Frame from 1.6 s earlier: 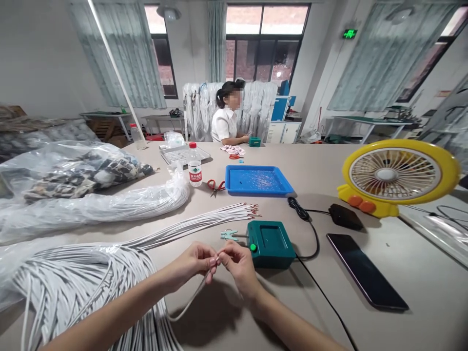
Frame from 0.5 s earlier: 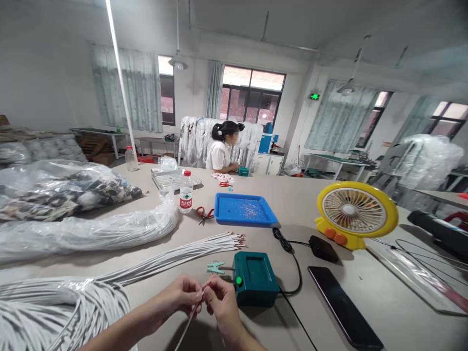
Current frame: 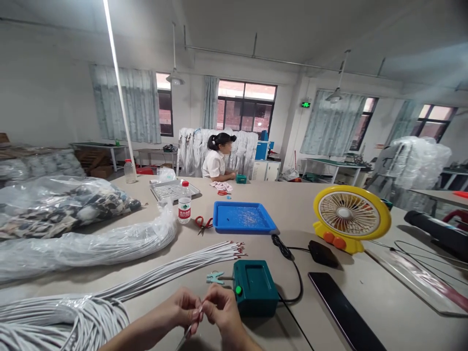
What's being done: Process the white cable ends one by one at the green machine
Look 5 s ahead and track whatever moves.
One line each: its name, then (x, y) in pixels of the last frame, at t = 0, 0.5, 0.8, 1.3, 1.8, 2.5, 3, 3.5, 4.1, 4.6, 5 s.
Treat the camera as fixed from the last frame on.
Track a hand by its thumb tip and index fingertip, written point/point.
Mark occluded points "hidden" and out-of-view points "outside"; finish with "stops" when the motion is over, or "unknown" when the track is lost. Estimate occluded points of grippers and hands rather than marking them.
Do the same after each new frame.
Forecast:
white cable: (187, 335) (187, 332) (189, 325) outside outside outside outside outside outside outside outside
left hand: (204, 310)/(198, 322) (204, 307)/(200, 321) (206, 303)/(198, 314) (199, 287)/(195, 296) (200, 291)/(200, 297) (200, 300)/(196, 308) (200, 300)/(197, 308) (200, 301)/(193, 311) (199, 301)/(195, 309) (199, 302)/(195, 306) (199, 305)/(193, 308)
right hand: (201, 304)/(203, 310) (206, 301)/(206, 307) (207, 297)/(207, 303) (204, 287)/(204, 291) (208, 282)/(206, 279) (201, 293)/(201, 285) (199, 295)/(200, 285) (199, 296)/(197, 290) (198, 296)/(199, 289) (198, 295)/(200, 298) (198, 290)/(197, 291)

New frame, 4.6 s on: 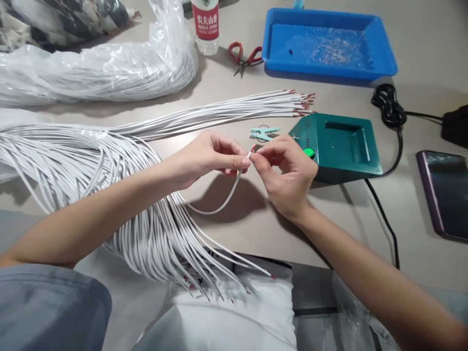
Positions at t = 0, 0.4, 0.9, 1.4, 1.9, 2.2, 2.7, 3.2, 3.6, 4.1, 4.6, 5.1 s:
white cable: (219, 209) (218, 210) (215, 203) (207, 210) (207, 212) (206, 209) (205, 200) (205, 201) (208, 206) (210, 206) (213, 211) (212, 213)
left hand: (255, 164)/(247, 167) (254, 168)/(243, 169) (249, 149)/(241, 151) (254, 161)/(248, 168) (254, 167)/(246, 175) (252, 166)/(245, 173) (249, 155)/(247, 160) (250, 160)/(248, 165) (254, 165)/(247, 172) (253, 159)/(247, 164) (259, 167)/(249, 170) (260, 168)/(247, 168)
right hand: (254, 156)/(256, 159) (254, 149)/(250, 150) (238, 166)/(240, 173) (259, 155)/(256, 138) (255, 161)/(248, 149) (260, 159)/(250, 148) (266, 158)/(252, 146) (263, 163)/(253, 143) (259, 154)/(261, 131) (257, 158)/(256, 138) (254, 152)/(252, 160) (251, 159)/(251, 163)

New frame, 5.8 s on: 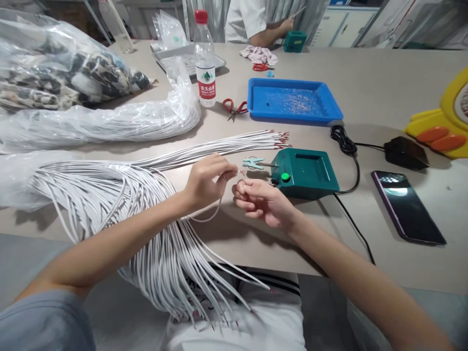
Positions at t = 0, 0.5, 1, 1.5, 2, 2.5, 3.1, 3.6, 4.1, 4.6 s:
white cable: (209, 218) (212, 217) (209, 212) (201, 209) (209, 215) (216, 213) (217, 210) (215, 208) (213, 210) (207, 220)
left hand: (232, 168)/(236, 172) (235, 171)/(240, 158) (233, 171)/(238, 165) (233, 175)/(233, 172) (235, 170)/(240, 161) (230, 170)/(239, 159) (237, 173)/(242, 164) (237, 173)/(240, 168) (238, 171)/(239, 165) (234, 163)/(232, 169)
right hand: (238, 187)/(244, 195) (260, 170)/(262, 160) (254, 168)/(248, 156) (239, 167)/(237, 169) (238, 164)/(239, 169) (260, 163)/(259, 162) (260, 170)/(264, 169) (256, 171)/(259, 172) (270, 153)/(264, 148) (238, 189)/(229, 191)

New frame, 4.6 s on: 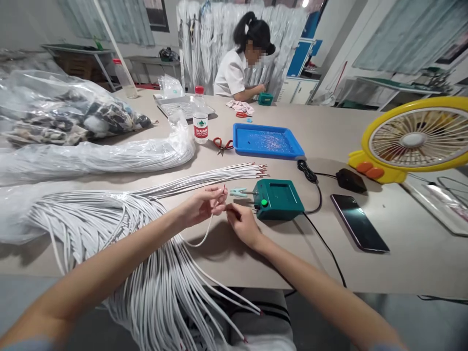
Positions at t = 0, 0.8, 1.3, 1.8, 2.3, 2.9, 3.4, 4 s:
white cable: hidden hidden hidden (176, 206) (218, 250) (218, 250) (217, 249) (219, 245)
right hand: (227, 213)/(220, 215) (224, 219)/(220, 218) (231, 213)/(224, 215) (234, 208)/(226, 209) (242, 202)/(234, 196) (236, 207)/(234, 199) (236, 209)/(235, 203) (239, 209)/(236, 206)

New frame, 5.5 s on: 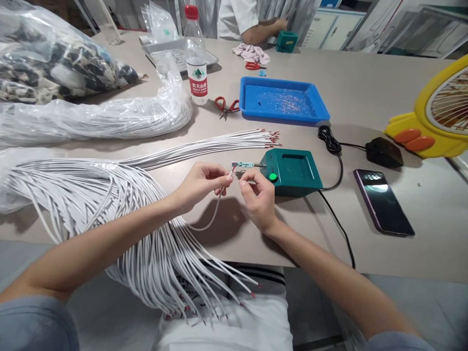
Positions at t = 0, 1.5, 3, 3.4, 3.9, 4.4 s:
white cable: (208, 225) (206, 226) (211, 225) (212, 229) (211, 216) (212, 215)
left hand: (238, 181)/(233, 186) (240, 184)/(238, 191) (240, 185)/(234, 190) (243, 190)/(237, 198) (230, 173)/(229, 175) (230, 170)/(233, 159)
right hand: (241, 178)/(240, 184) (249, 179)/(241, 179) (239, 180)/(234, 183) (241, 183)/(239, 190) (232, 186)/(234, 198) (246, 167)/(243, 161)

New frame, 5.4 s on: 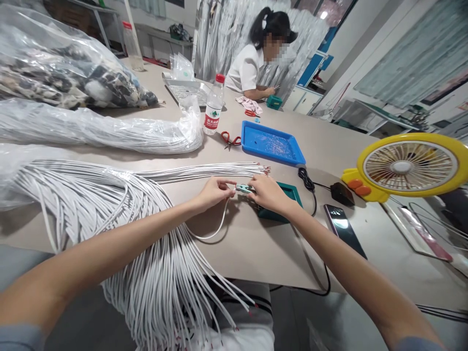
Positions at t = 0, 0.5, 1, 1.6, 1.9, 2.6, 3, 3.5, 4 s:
white cable: (215, 233) (216, 233) (216, 233) (215, 231) (217, 237) (218, 263) hidden hidden hidden
left hand: (236, 193)/(239, 184) (235, 194)/(236, 188) (233, 195)/(235, 190) (239, 187)/(239, 179) (249, 196)/(246, 195) (274, 319)/(285, 318) outside (195, 177)/(192, 170) (181, 171)/(182, 171)
right hand: (248, 192)/(249, 190) (247, 193)/(251, 194) (246, 190)/(248, 190) (242, 199)/(236, 200) (232, 211)/(226, 213) (228, 213)/(224, 216) stops

